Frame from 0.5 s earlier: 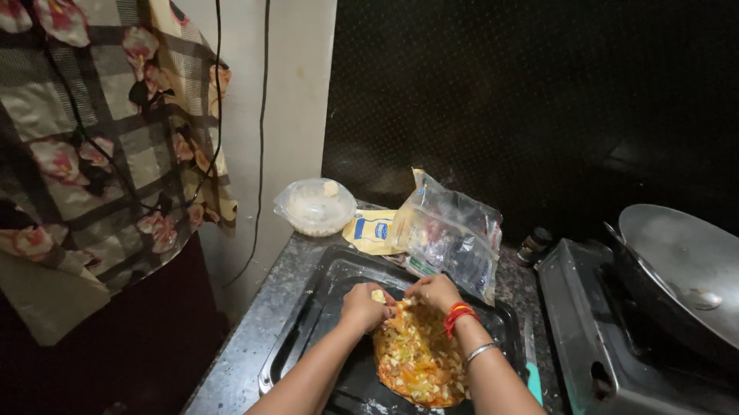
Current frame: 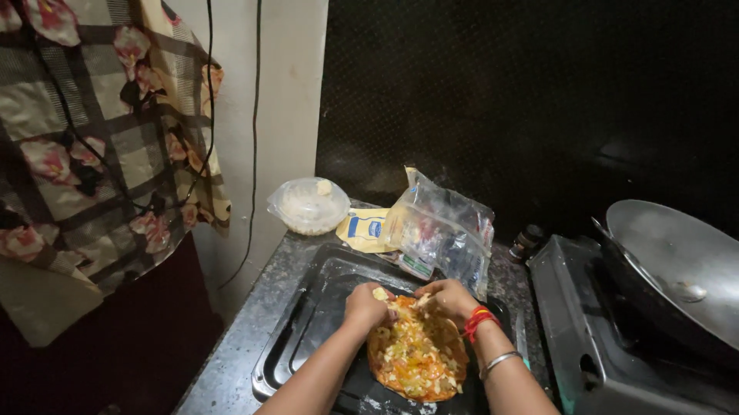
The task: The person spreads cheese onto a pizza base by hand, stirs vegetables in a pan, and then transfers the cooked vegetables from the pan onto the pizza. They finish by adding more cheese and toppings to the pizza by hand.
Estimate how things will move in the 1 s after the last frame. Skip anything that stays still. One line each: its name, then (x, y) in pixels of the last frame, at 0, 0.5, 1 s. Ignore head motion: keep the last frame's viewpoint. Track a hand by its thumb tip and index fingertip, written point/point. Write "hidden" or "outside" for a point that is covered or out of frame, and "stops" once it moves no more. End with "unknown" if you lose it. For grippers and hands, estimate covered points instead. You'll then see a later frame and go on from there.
small pale cheese piece: (424, 300) (442, 299) (449, 313)
left hand: (394, 314)/(389, 300) (396, 311)/(398, 302) (404, 309)/(404, 303)
right hand: (422, 305)/(416, 298) (439, 311)/(435, 304) (450, 320)/(452, 314)

